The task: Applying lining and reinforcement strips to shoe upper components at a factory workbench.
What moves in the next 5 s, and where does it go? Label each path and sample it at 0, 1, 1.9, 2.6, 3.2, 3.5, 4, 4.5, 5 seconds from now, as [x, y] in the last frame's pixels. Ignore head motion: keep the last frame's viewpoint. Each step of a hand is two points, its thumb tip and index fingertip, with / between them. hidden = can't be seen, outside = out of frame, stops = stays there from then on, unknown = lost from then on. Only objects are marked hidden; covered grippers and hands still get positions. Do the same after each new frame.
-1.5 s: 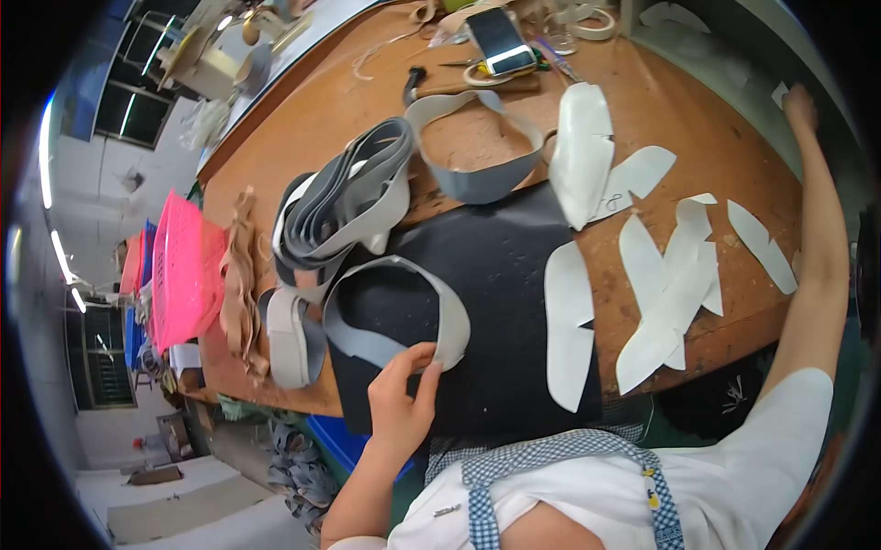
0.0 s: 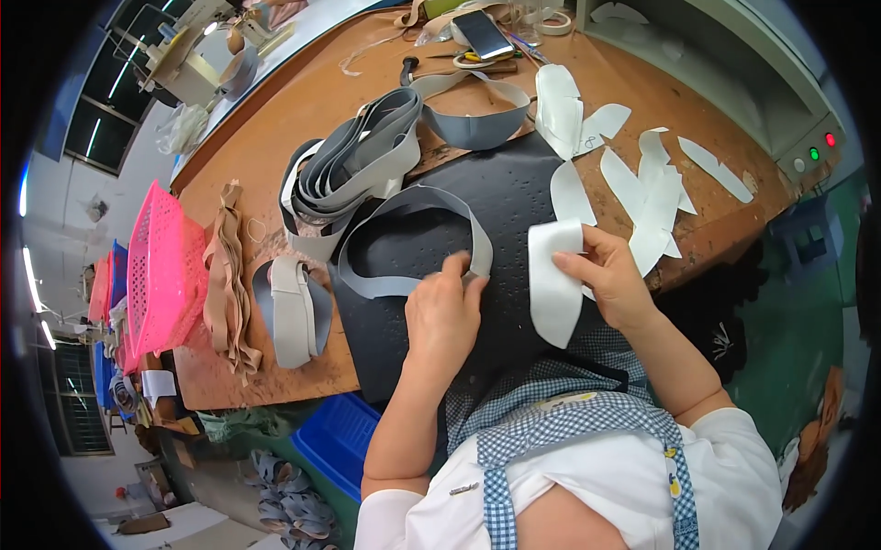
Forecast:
grey shoe upper loop: [413, 245] [409, 246] [402, 247] [398, 252] [393, 255] [406, 255] [438, 254] [449, 252] [489, 223]
white notched reinforcement strip: [555, 279] [485, 261] [457, 272] [449, 282] [444, 284] [438, 281] [449, 314] [427, 307] [466, 271]
left hand: [475, 287]/[465, 263] [459, 277]/[472, 263] [456, 291]/[455, 275] [448, 293]/[448, 271] [454, 298]/[449, 269] [437, 297]/[431, 296] [460, 338]/[463, 362] [414, 326]/[415, 321] [465, 289]/[440, 269]
right hand: [558, 262]/[546, 243] [481, 274]/[484, 238] [459, 263]/[462, 233] [442, 258]/[443, 224] [436, 246]/[443, 220] [453, 236]/[465, 201] [499, 275]/[466, 243] [397, 283]/[418, 271] [490, 244]/[481, 256]

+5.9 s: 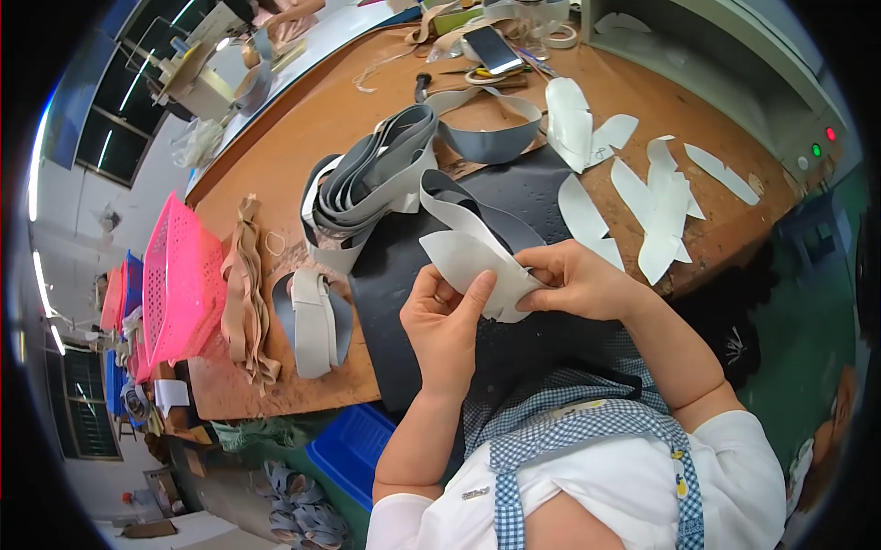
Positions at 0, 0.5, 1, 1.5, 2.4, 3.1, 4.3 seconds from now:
grey shoe upper loop: [479, 236] [487, 233] [498, 233] [463, 249] [470, 233] [473, 254] [445, 281]
white notched reinforcement strip: [482, 272] [493, 276] [515, 275] [494, 274] [497, 254] [493, 278] [471, 296]
left hand: [487, 276]/[471, 262] [488, 265]/[476, 260] [500, 266]/[482, 247] [436, 256]/[457, 251] [496, 282]/[478, 252] [478, 289]/[485, 275] [411, 286]/[420, 271]
right hand: [520, 312]/[498, 276] [523, 302]/[510, 268] [532, 296]/[511, 263] [517, 282]/[517, 275] [499, 244]/[504, 251] [498, 274]/[502, 278] [482, 288]/[485, 297]

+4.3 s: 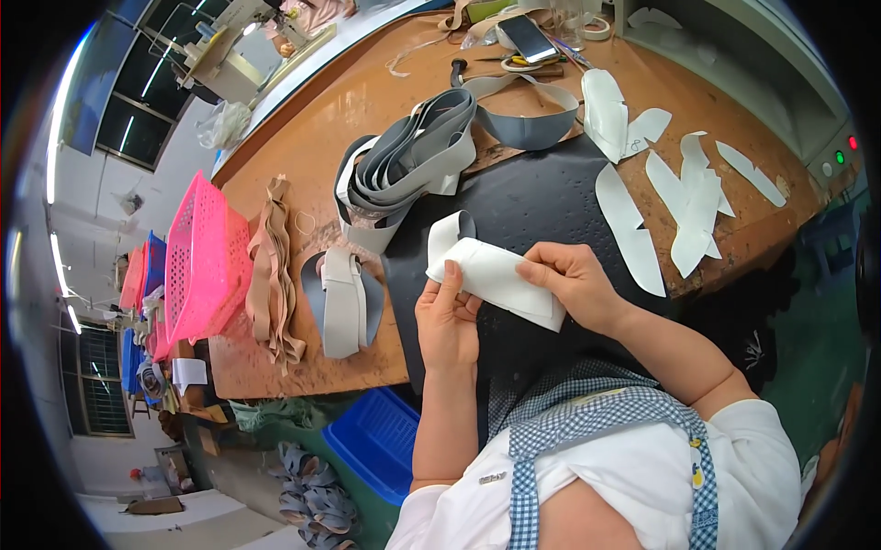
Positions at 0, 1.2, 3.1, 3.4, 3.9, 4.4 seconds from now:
grey shoe upper loop: [479, 264] [521, 128] [501, 50] stops
white notched reinforcement strip: [504, 280] [524, 193] [530, 53] stops
grey shoe upper loop: [341, 302] [341, 302] [445, 283] [494, 262] [496, 255] [504, 248]
white notched reinforcement strip: hidden hidden [653, 171] [782, 107] [771, 101] [771, 99]
left hand: [448, 266]/[456, 252] [492, 215]/[425, 161] [400, 259]/[399, 246] [470, 260]/[473, 240] [506, 263]/[513, 249] [529, 265]/[537, 252]
right hand: [521, 269]/[522, 279] [543, 60]/[529, 70] [654, 173]/[651, 157] [768, 118]/[768, 120] [781, 117]/[782, 121] [780, 114]/[782, 117]

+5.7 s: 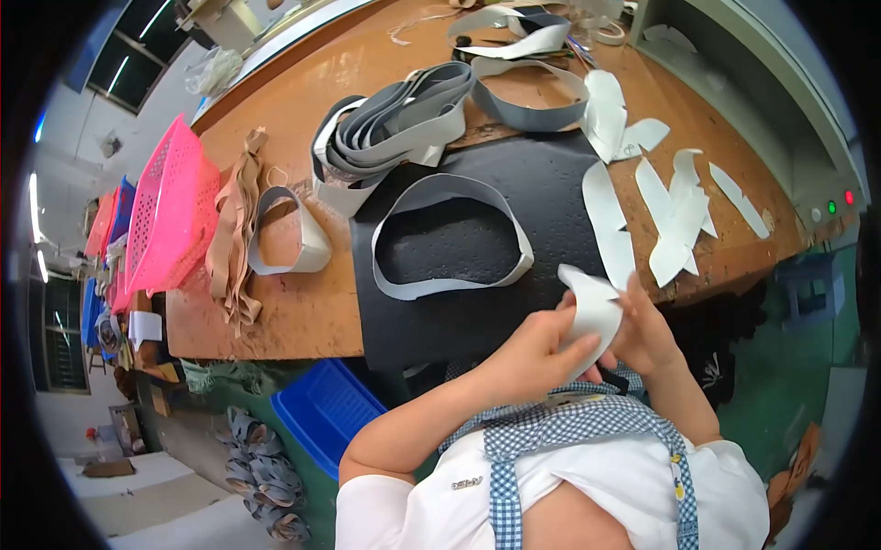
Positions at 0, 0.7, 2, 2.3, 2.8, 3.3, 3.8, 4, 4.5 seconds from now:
grey shoe upper loop: [452, 236] [444, 242] [432, 238] [429, 238] [408, 251] [434, 251] [459, 220] [468, 219] [512, 205]
white notched reinforcement strip: [592, 316] [534, 267] [483, 254] [479, 256] [463, 270] [463, 267] [458, 248] [470, 268] [498, 249]
left hand: [596, 338]/[607, 330] [491, 261]/[501, 249] [462, 283]/[464, 266] [458, 288]/[460, 268] [462, 289]/[459, 266] [453, 310]/[449, 291] [424, 279]/[417, 285] [447, 267]/[444, 270] [480, 284]/[476, 279]
right hand: [628, 270]/[589, 292] [534, 261]/[526, 238] [488, 243]/[488, 215] [480, 240]/[479, 215] [464, 257]/[468, 223] [479, 218]/[492, 187] [476, 274]/[456, 222] [494, 297]/[477, 247] [492, 211]/[486, 241]

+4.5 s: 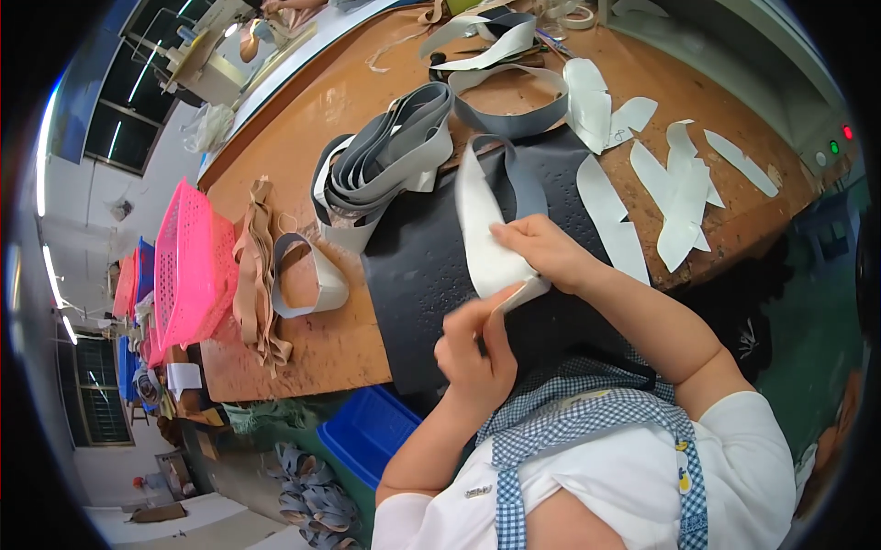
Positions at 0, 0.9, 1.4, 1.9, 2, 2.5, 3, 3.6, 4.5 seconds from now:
grey shoe upper loop: [504, 220] [501, 232] [492, 244] [481, 232] [467, 226] [477, 224] [450, 231] [452, 235] [442, 252]
white notched reinforcement strip: [498, 264] [507, 283] [512, 285] [496, 248] [488, 245] [491, 242] [466, 242] [465, 253] [455, 262]
left hand: [482, 303]/[477, 299] [491, 262]/[483, 256] [486, 261]/[491, 245] [495, 265]/[493, 243] [496, 272]/[489, 243] [475, 258]/[479, 248] [441, 236]/[453, 230] [441, 244]/[451, 232] [435, 245]/[452, 252]
right hand: [490, 226]/[490, 256] [516, 300]/[498, 279] [535, 307]/[521, 296] [509, 246]/[512, 249] [502, 238]/[504, 243] [491, 224]/[491, 232] [469, 232]/[472, 236] [480, 262]/[486, 260] [482, 260]/[490, 259]

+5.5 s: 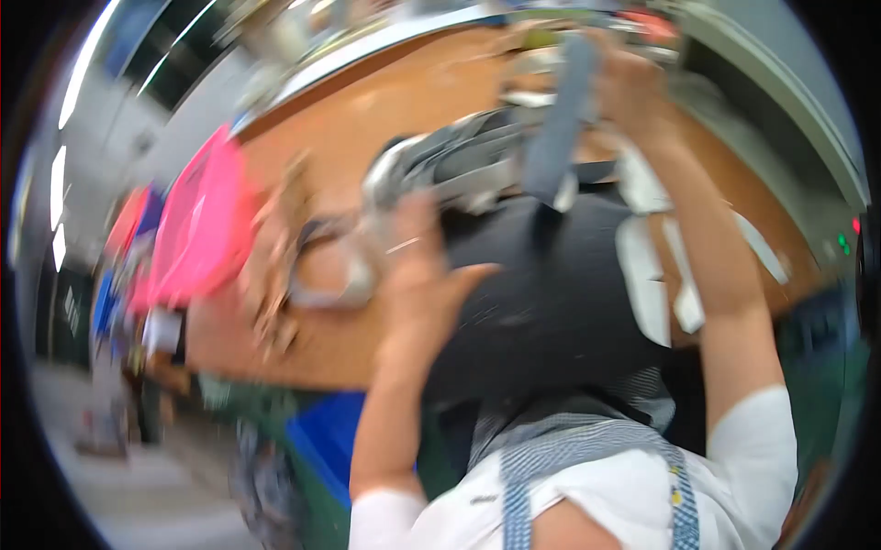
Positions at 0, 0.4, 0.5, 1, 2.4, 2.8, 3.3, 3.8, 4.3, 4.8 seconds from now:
grey shoe upper loop: [562, 121] [554, 144] stops
white notched reinforcement strip: [564, 192] [575, 155] stops
grey shoe upper loop: [330, 261] [335, 280] [371, 280] [524, 268] [545, 281] [545, 281] [529, 281] [509, 284] [506, 286] [492, 289]
white notched reinforcement strip: hidden [753, 124] [753, 124] [738, 122] [736, 277] [668, 320] [648, 292] [602, 295] [588, 295] [566, 307]
left hand: [467, 260]/[417, 204] [363, 298]/[344, 283] [396, 295]/[375, 277] [550, 299]/[541, 277] [675, 273]/[670, 264] [549, 250]/[529, 242] [556, 287]/[563, 282] [538, 303]/[552, 294] [547, 329]/[545, 308] [532, 319]/[535, 303]
right hand: [605, 71]/[598, 50] [646, 117]/[643, 109] [685, 129]/[683, 125] [733, 134]/[732, 135] [715, 254]/[692, 201] [645, 315]/[633, 301] [601, 288]/[599, 268] [567, 298]/[569, 275] [558, 280]/[557, 254] [538, 286]/[543, 258]

